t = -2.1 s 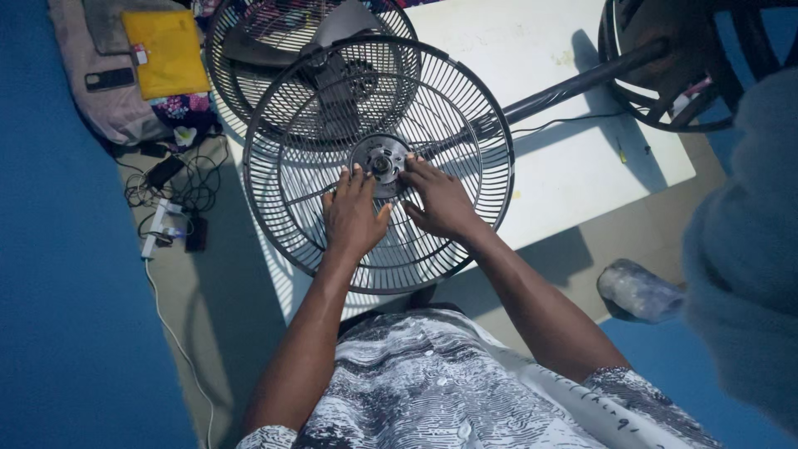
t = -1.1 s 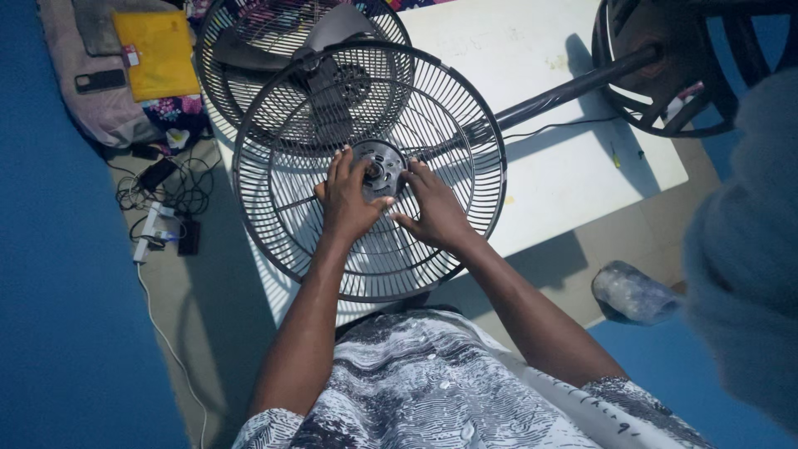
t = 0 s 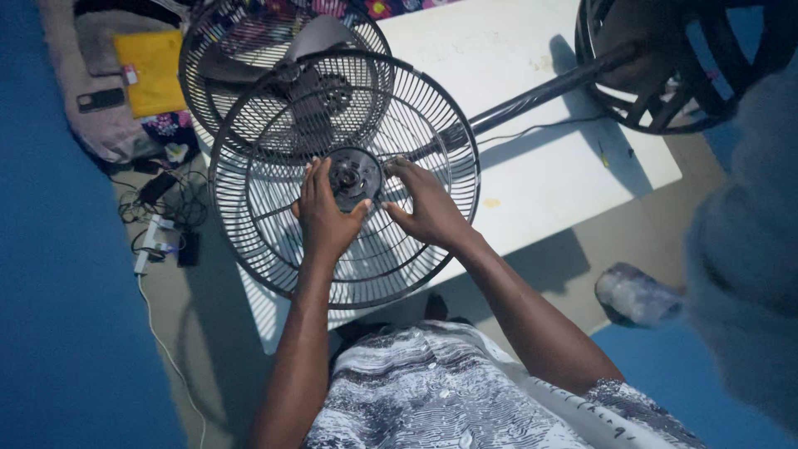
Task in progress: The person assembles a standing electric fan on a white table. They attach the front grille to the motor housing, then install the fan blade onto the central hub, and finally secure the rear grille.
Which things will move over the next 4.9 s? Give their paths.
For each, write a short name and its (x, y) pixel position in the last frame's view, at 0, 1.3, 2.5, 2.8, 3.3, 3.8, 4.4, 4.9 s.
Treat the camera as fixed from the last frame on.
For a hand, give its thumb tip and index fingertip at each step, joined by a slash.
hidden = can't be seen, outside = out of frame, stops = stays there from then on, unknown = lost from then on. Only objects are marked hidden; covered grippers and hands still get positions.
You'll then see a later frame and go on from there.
black wire rear fan grille: (345, 178) (345, 212) (305, 120) stops
black front grille with fan blade: (286, 77) (286, 77) (293, 28) (315, 18) (321, 32) (369, 32) (403, 12) (403, 12)
round black plastic lock nut: (333, 94) (333, 94) (333, 94) (333, 94) (333, 94) (333, 94) (333, 94) (410, 75)
left hand: (368, 205)/(325, 160) (382, 227)/(357, 188) (390, 48)/outside (402, 31)/outside (399, 34)/outside (395, 52)/(393, 2) (400, 56)/(395, 8) (394, 56)/(381, 12)
right hand: (386, 209)/(390, 169) (454, 205)/(460, 177) (380, 55)/(389, 63) (392, 59)/(389, 65) (397, 64)/(395, 67) (435, 71)/(446, 75) (424, 60)/(426, 58) (429, 65)/(439, 59)

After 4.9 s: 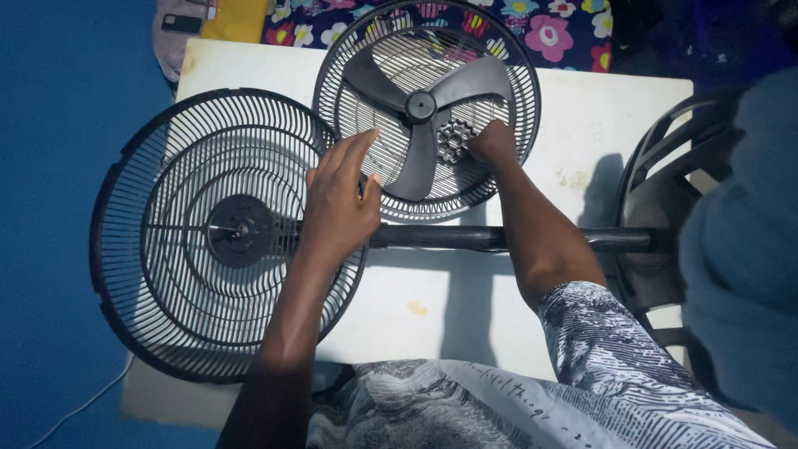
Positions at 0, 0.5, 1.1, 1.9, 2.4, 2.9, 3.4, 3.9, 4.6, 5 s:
round black plastic lock nut: (455, 141) (450, 159) (460, 156) (479, 116) (483, 155) (462, 184) (411, 207) (385, 209) stops
left hand: (377, 181)/(373, 128) (379, 183)/(371, 134) (361, 191)/(346, 141) (348, 200)/(338, 151) (321, 241)/(314, 200) (317, 287)/(307, 251) (346, 286)/(347, 256) (307, 291)/(311, 261) (287, 272)/(298, 245) (288, 270)/(296, 240)
right hand: (472, 144)/(487, 138) (466, 145)/(475, 138) (465, 159)/(483, 147) (498, 127)/(503, 129) (500, 196)/(512, 201) (485, 252)/(492, 248) (420, 282)/(428, 274) (372, 297)/(375, 280) (346, 296)/(343, 288) (350, 289)/(353, 275)

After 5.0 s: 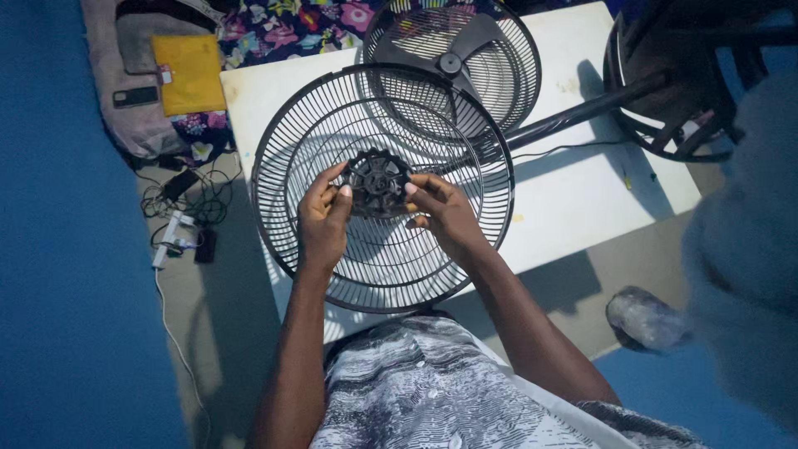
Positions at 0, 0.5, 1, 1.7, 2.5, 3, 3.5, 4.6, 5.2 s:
round black plastic lock nut: (377, 182) (374, 179) (366, 198) (314, 195) (365, 158) (369, 165) stops
left hand: (347, 190)/(345, 165) (341, 182)/(343, 164) (346, 191)/(346, 161) (307, 181)/(299, 170) (349, 142)/(347, 144) (349, 155)/(346, 153) (353, 164)/(344, 156) stops
right hand: (410, 189)/(404, 184) (407, 191)/(403, 180) (398, 228)/(396, 209) (411, 206)/(414, 190) (378, 185)/(394, 159) (384, 188)/(398, 164) (385, 192)/(398, 168) (381, 192)/(398, 169) (373, 190)/(383, 151)

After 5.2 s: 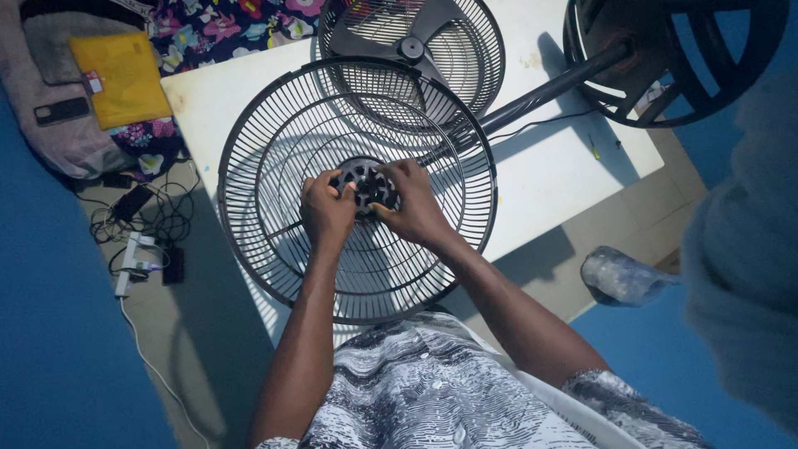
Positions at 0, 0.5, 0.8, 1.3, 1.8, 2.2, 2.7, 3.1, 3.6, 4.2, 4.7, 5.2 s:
left hand: (352, 188)/(337, 177) (349, 191)/(337, 175) (355, 195)/(336, 171) (351, 197)/(341, 161) (342, 195)/(352, 169) (343, 199)/(359, 170) (371, 197)/(345, 170) (375, 199)/(362, 149) (387, 208)/(344, 161) (394, 213)/(333, 171) (394, 217)/(338, 165) (393, 211)/(336, 167)
right hand: (373, 211)/(380, 170) (364, 203)/(360, 168) (371, 204)/(367, 167) (380, 204)/(374, 170) (367, 210)/(375, 201) (362, 221)/(371, 212) (392, 215)/(395, 197) (399, 215)/(404, 179) (401, 241)/(402, 198) (409, 247)/(408, 204) stops

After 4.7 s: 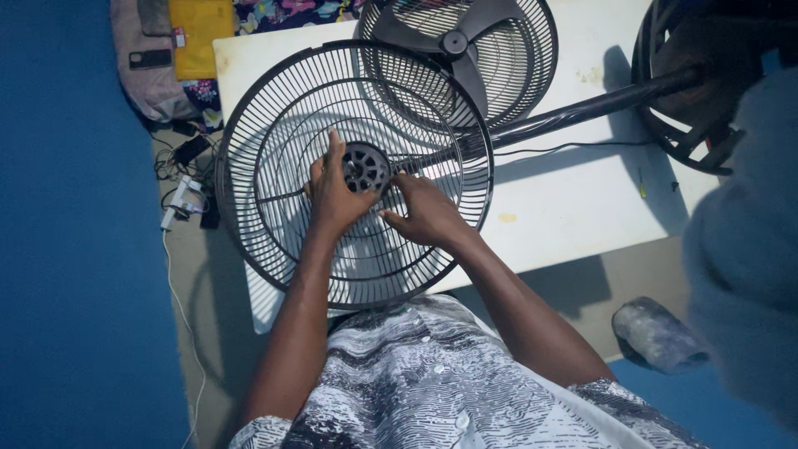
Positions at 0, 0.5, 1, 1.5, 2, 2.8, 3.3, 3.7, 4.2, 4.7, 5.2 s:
left hand: (378, 194)/(329, 133) (379, 187)/(328, 135) (378, 187)/(329, 126) (380, 187)/(330, 132) (376, 192)/(326, 128) (380, 195)/(328, 126) (383, 187)/(325, 126) (383, 188)/(318, 128) (371, 188)/(322, 142) (355, 186)/(316, 144) (381, 194)/(328, 128)

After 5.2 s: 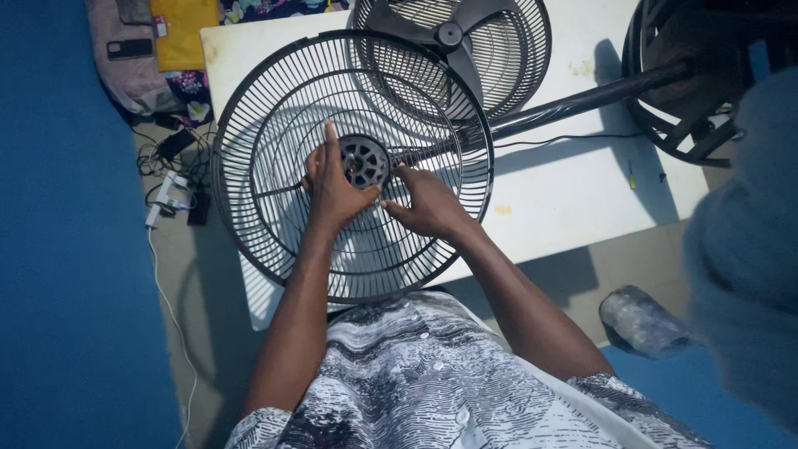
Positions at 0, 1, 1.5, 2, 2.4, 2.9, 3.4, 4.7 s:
left hand: (379, 192)/(325, 125) (380, 186)/(339, 135) (381, 194)/(335, 128) (383, 190)/(334, 132) (385, 188)/(336, 128) (377, 184)/(327, 120) (373, 187)/(323, 119) (290, 174)/(261, 144)
right hand: (385, 207)/(395, 171) (389, 181)/(386, 156) (404, 189)/(391, 158) (406, 188)/(390, 164) (401, 185)/(392, 160) (390, 177)/(388, 144) (386, 175)/(385, 152) (362, 195)/(366, 132)

